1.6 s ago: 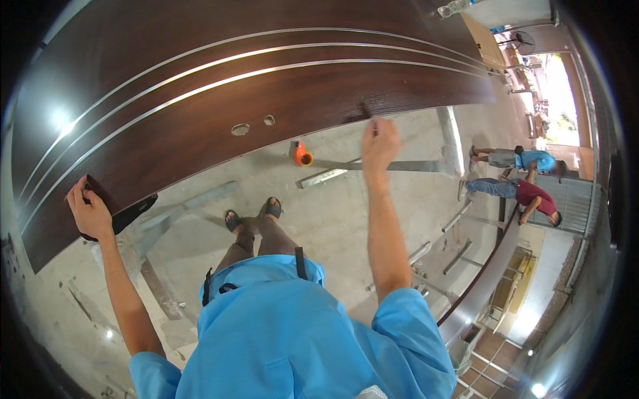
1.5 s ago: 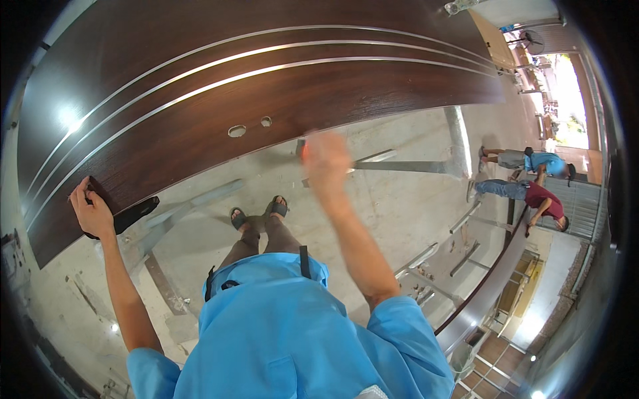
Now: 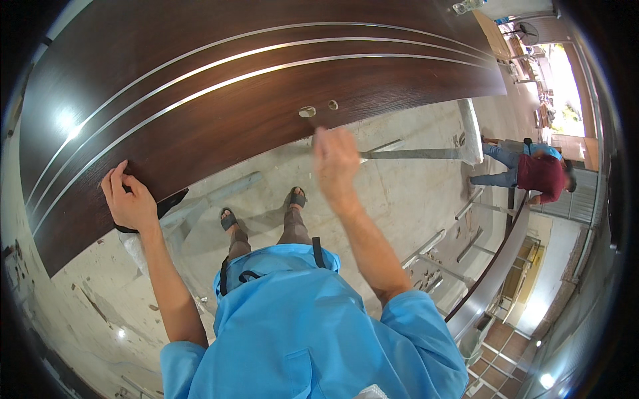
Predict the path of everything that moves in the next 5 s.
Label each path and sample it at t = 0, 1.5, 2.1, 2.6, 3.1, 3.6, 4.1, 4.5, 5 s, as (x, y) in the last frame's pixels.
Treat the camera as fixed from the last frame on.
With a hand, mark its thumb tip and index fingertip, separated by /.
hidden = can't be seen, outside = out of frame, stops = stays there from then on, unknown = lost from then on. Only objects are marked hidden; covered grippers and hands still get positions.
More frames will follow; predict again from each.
thin metal scraper blade: (313, 128) (351, 128) (357, 132) (385, 123) (388, 124) (359, 124) (332, 130) (296, 155) (303, 140)
black cloth: (163, 206) (161, 207) (163, 208) (163, 208) (159, 209) (155, 212) (126, 227) stops
left hand: (122, 175)/(124, 161) (121, 175)/(121, 161) (122, 174)/(122, 161) (122, 176)/(122, 163) (115, 177)/(116, 163) (115, 176)/(113, 162) (69, 209)/(68, 201) stops
right hand: (325, 136)/(326, 130) (343, 132)/(344, 127) (345, 134)/(345, 125) (375, 124)/(377, 117) (386, 121)/(387, 118) (356, 122)/(358, 120) (330, 135)/(332, 128) (290, 152)/(289, 150) (296, 137)/(298, 130)

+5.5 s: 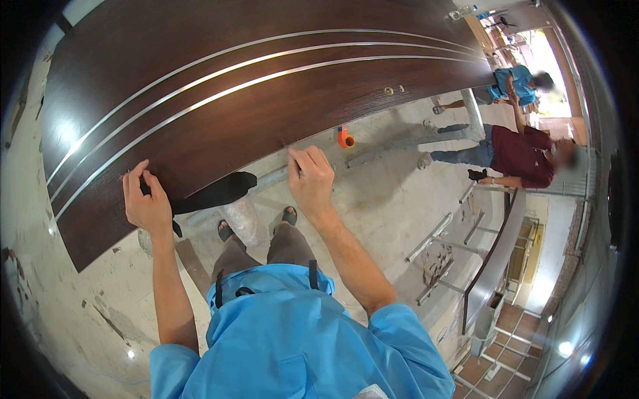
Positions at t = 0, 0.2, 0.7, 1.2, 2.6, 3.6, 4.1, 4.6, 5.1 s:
thin metal scraper blade: (294, 160) (378, 119) hidden hidden (306, 135) hidden hidden (323, 138) (330, 134)
black cloth: (205, 198) (206, 197) (205, 194) (199, 196) (204, 194) (207, 198) (199, 199) (111, 253) (108, 256)
left hand: (145, 171)/(145, 161) (146, 173)/(146, 162) (136, 175)/(137, 166) (131, 177)/(131, 168) (138, 173)/(138, 164) (140, 176)/(140, 167) (138, 178)/(137, 167) (66, 237)/(62, 233) (70, 236)/(71, 239)
right hand: (298, 159)/(297, 151) (374, 121)/(376, 119) (344, 134)/(347, 127) (331, 138)/(333, 128) (333, 137)/(330, 129) (346, 129)/(346, 120) (311, 140)/(312, 132) (318, 139)/(321, 131) (322, 136)/(324, 130)

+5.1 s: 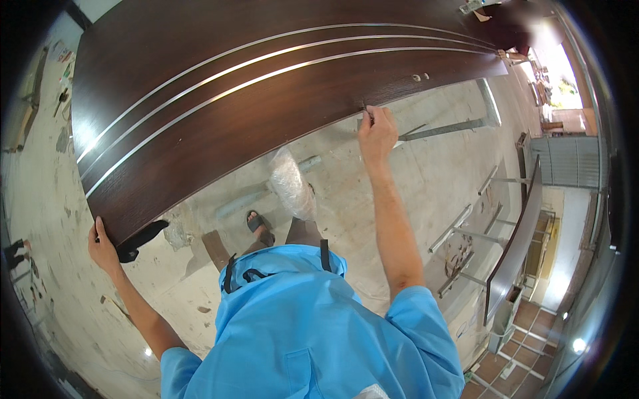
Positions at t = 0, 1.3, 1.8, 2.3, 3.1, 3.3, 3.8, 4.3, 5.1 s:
thin metal scraper blade: (368, 113) (231, 169) hidden hidden (409, 124) (400, 154) (393, 190) (383, 185) (442, 92)
black cloth: (138, 239) (146, 233) (136, 239) (145, 233) (226, 153) (341, 91) (407, 75) (413, 76) (278, 141)
left hand: (98, 218)/(97, 222) (99, 214)/(101, 220) (96, 216)/(99, 220) (98, 214)/(100, 217) (286, 139)/(284, 102) (378, 112)/(391, 83) (420, 86)/(443, 75) (460, 69)/(450, 51) (259, 150)/(275, 109)
right hand: (361, 115)/(363, 110) (245, 170)/(240, 164) (294, 151)/(297, 142) (259, 177)/(258, 169) (404, 125)/(406, 122) (398, 157)/(396, 159) (393, 191)/(392, 190) (383, 187)/(382, 186) (440, 90)/(442, 88)

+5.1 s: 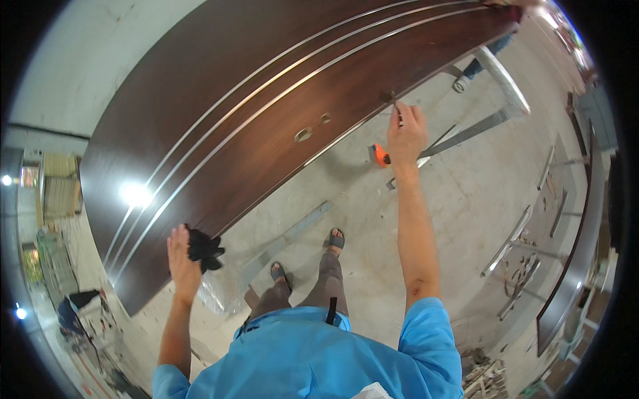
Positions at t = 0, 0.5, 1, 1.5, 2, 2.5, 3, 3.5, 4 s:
thin metal scraper blade: (397, 110) (375, 123) (348, 141) (353, 138) (312, 176) (315, 161) (326, 159) (336, 157) (345, 155)
black cloth: (204, 248) (198, 275) (195, 275) (198, 276) (199, 277) (197, 278) (196, 277) (161, 306) (151, 307)
left hand: (195, 256)/(185, 228) (158, 293)/(146, 276) (159, 291)/(147, 275) (154, 291)/(144, 276) (153, 291)/(143, 276) (154, 290)/(144, 276) (158, 288)/(147, 274) (130, 311)/(127, 303) (130, 302)/(125, 294)
right hand: (394, 108)/(397, 102) (266, 203)/(259, 194) (342, 153)/(336, 141) (361, 149)/(353, 140) (339, 173)/(330, 166) (317, 181)/(310, 169) (263, 227)/(255, 212) (244, 242)/(235, 233) (344, 157)/(346, 153)

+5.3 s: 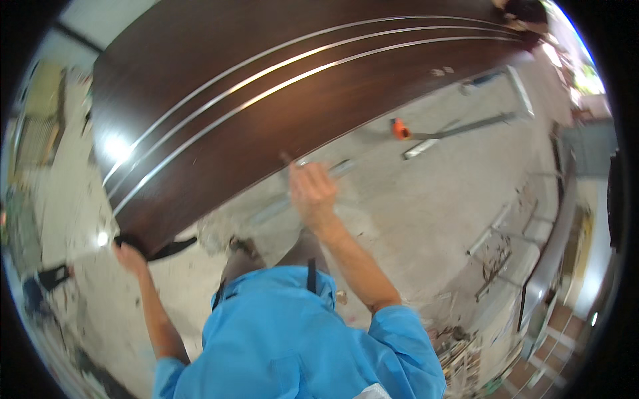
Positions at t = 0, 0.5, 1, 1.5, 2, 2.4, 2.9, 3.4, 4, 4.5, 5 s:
thin metal scraper blade: (290, 162) (327, 240) (386, 187) (317, 173) (334, 170) (350, 159) (292, 196) (281, 202) hidden hidden hidden
black cloth: (155, 252) (167, 242) (179, 265) (183, 269) (188, 271) (170, 280) (170, 278) (172, 276) (170, 279) (174, 273) (157, 268)
left hand: (120, 241)/(111, 237) (135, 213)/(150, 206) (146, 234)/(161, 227) (137, 243)/(151, 236) (138, 245)/(151, 239) (137, 248)/(149, 240) (140, 247)/(154, 242) (143, 246)/(155, 243) (141, 247)/(154, 241) (144, 245)/(160, 237) (134, 252)/(146, 253)
right hand: (294, 176)/(291, 167) (320, 245)/(325, 243) (383, 188)/(387, 185) (324, 184)/(319, 174) (350, 178)/(346, 170) (354, 170)/(352, 166) (300, 212)/(297, 206) (299, 210)/(294, 201) (341, 190)/(338, 182) (297, 206)/(293, 199) (234, 247)/(232, 242)

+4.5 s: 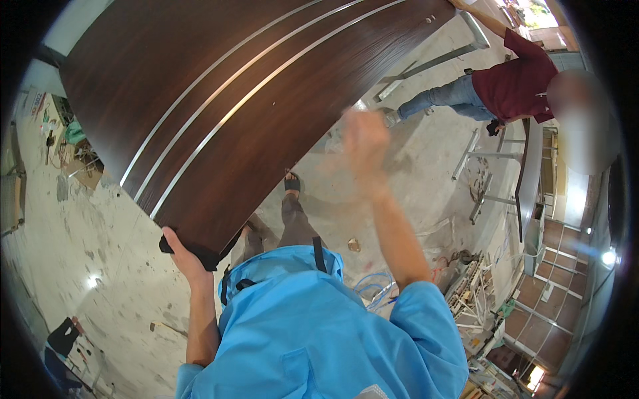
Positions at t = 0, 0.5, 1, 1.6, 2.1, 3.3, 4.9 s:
thin metal scraper blade: hidden hidden (246, 210) (292, 177) hidden (301, 163) hidden
black cloth: (205, 255) (178, 263) (169, 267) (179, 263) (180, 268) (216, 261) (167, 253)
left hand: (163, 231)/(174, 221) (145, 254)/(159, 250) (143, 257)/(156, 256) (150, 256)/(165, 255) (152, 256)/(166, 256) (209, 245)/(215, 250) (157, 232)/(164, 229)
right hand: (349, 119)/(345, 113) (291, 180)/(289, 175) (260, 215)/(255, 211) (289, 187)/(288, 181) (243, 241)/(239, 238) (296, 183)/(292, 172) (345, 131)/(344, 120)

